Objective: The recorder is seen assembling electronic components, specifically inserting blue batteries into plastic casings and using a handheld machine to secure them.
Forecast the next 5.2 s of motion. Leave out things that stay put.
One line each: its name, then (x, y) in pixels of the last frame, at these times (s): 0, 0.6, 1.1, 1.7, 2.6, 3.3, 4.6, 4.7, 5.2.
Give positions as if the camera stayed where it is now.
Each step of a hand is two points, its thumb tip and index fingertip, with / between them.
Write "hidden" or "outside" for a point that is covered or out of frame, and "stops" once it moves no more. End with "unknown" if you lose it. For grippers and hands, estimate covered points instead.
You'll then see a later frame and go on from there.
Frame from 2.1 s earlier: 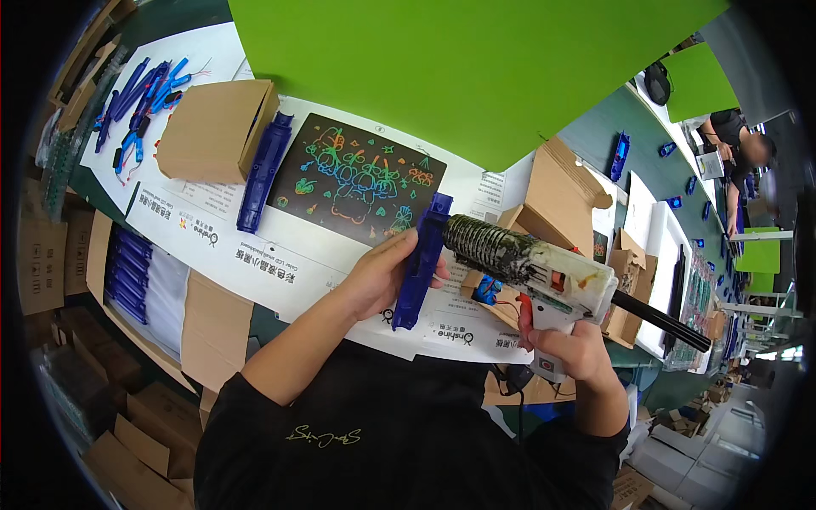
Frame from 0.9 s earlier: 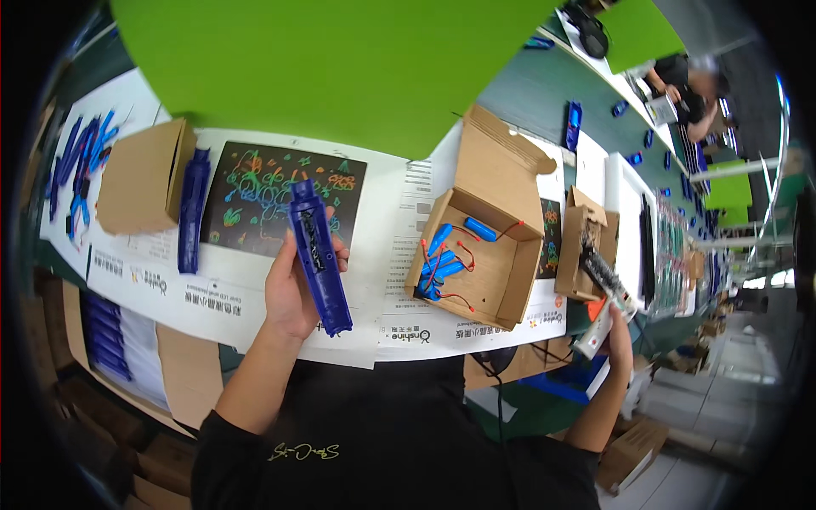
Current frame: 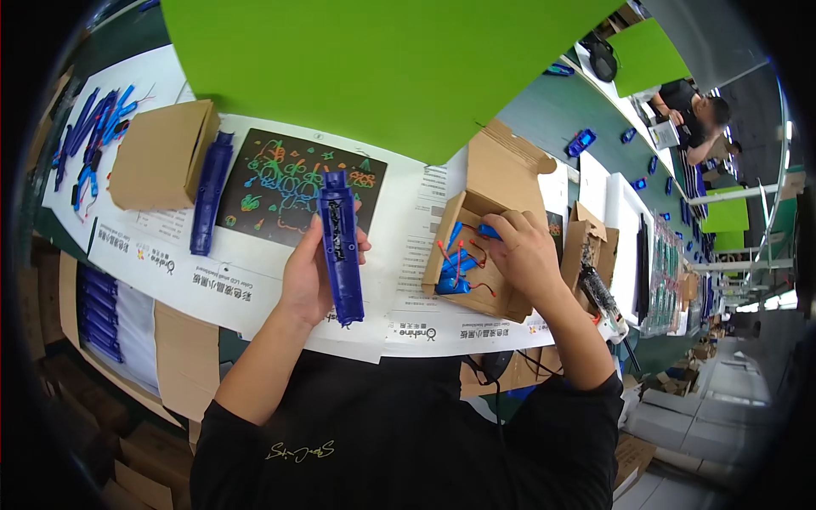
white hot glue gun: (603, 303) (603, 303) (603, 303) (603, 303) (603, 303) (603, 303) (688, 335) (690, 333) (545, 276)
dark blue plastic casing: (342, 247) (357, 253) (433, 286) (436, 297) (475, 270) (533, 121) (573, 134) stops
dark blue plastic casing: (210, 194) (210, 194) (210, 194) (210, 194) (210, 194) (247, 180) (390, 234) (393, 238) (402, 240)
light blue battery with red wire: (491, 232) (523, 273) (449, 283) (440, 290) (470, 275) (533, 118) (577, 131) stops
left hand: (314, 213)/(352, 204) (335, 222)/(371, 217) (423, 252)/(451, 252) (423, 263)/(454, 266) (482, 289)/(483, 246) (234, 229)/(224, 223) (356, 232)/(400, 244) (365, 232)/(409, 243) (376, 232)/(419, 248)
right hand: (494, 242)/(492, 224) (524, 275)/(516, 242) (447, 284)/(454, 253) (436, 289)/(446, 260) (484, 286)/(489, 225) (543, 104)/(551, 104) (643, 337)/(649, 315) (643, 362)/(657, 324) (522, 331)/(514, 312)

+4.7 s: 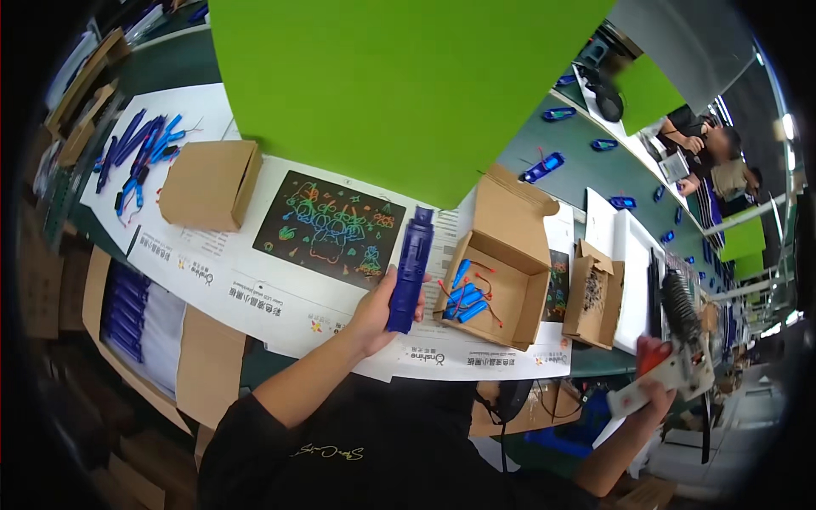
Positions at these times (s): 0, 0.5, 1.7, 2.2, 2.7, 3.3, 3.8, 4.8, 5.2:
white hot glue gun: (686, 342) (536, 294) (517, 296) (522, 282) (520, 282) (528, 257) (652, 327) (613, 328) (613, 328)
dark blue plastic casing: (411, 270) (418, 272) (421, 273) (421, 274) (422, 273) (418, 276) (363, 260) (390, 267) (394, 267)
light blue battery with red wire: hidden hidden hidden hidden hidden hidden hidden (467, 306) (522, 288)
left hand: (387, 264)/(425, 276) (395, 264)/(433, 280) (399, 268)/(431, 287) (401, 267)/(434, 282) (399, 268)/(433, 281) (400, 271)/(432, 284) (339, 263)/(379, 268) (366, 267)/(399, 275) (371, 268)/(403, 277)
right hand: (647, 380)/(660, 343) (520, 347)/(513, 331) (512, 348)/(508, 337) (518, 336)/(513, 321) (518, 337)/(511, 320) (527, 314)/(515, 281) (647, 344)/(637, 337) (476, 317)/(474, 307) (512, 292)/(514, 267)

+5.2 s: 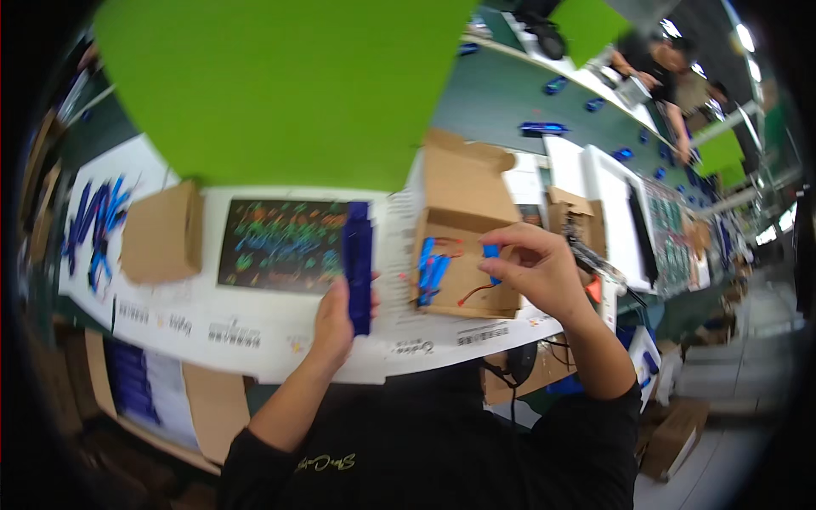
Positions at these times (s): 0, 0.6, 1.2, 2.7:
dark blue plastic casing: (358, 268) (374, 268) (351, 280) (488, 104)
light blue battery with red wire: (492, 261) (367, 263) hidden (498, 95)
left hand: (335, 275)/(372, 274) (347, 273)/(383, 283) (346, 274)/(365, 276) (499, 103)/(489, 108)
right hand: (482, 268)/(479, 241) (363, 258)/(370, 245) (357, 271)/(345, 249) (604, 202)/(600, 191)

